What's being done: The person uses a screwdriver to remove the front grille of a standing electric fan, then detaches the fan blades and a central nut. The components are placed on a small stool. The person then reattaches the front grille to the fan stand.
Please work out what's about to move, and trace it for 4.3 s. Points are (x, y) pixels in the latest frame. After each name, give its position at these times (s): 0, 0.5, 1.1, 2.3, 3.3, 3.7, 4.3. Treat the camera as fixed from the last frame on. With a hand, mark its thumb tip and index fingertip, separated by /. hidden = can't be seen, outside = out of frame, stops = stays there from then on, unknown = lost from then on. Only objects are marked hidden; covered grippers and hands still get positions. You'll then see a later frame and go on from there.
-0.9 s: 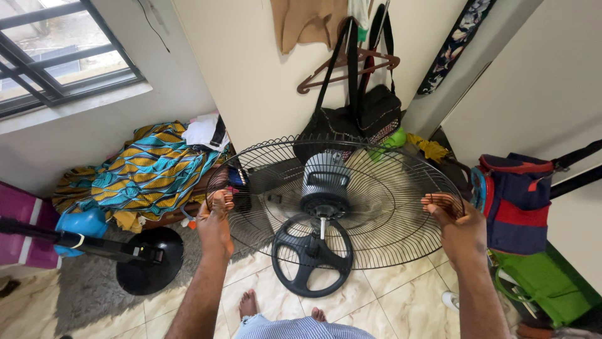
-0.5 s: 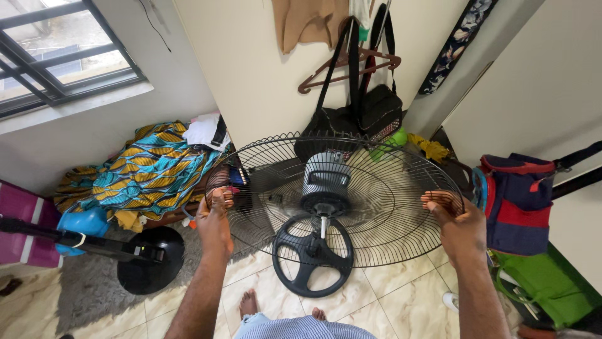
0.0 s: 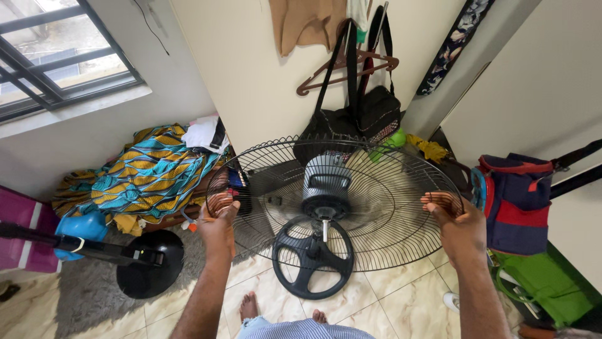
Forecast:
left hand: (236, 204)/(224, 195) (236, 203)/(224, 196) (235, 202)/(223, 198) (326, 211)/(333, 225) (327, 210)/(336, 220) (328, 207)/(333, 221) (327, 208)/(330, 218)
right hand: (428, 206)/(430, 197) (426, 205)/(428, 195) (421, 198)/(425, 188) (424, 196)/(431, 191) (419, 189)/(429, 186) (418, 195)/(426, 191) (393, 178)/(402, 151)

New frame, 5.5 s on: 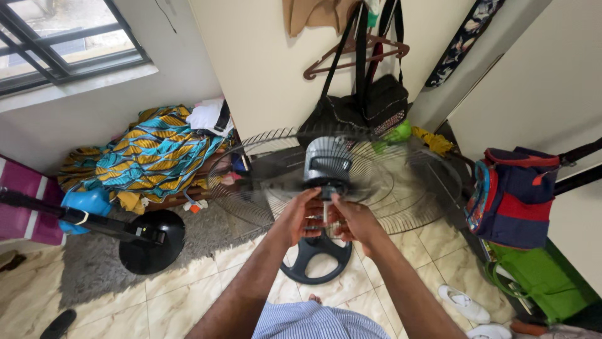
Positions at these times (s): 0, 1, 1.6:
left hand: (317, 188)/(326, 204) (301, 185)/(317, 204) (296, 175)/(323, 198)
right hand: (336, 196)/(330, 210) (324, 194)/(318, 203) (313, 184)/(308, 197)

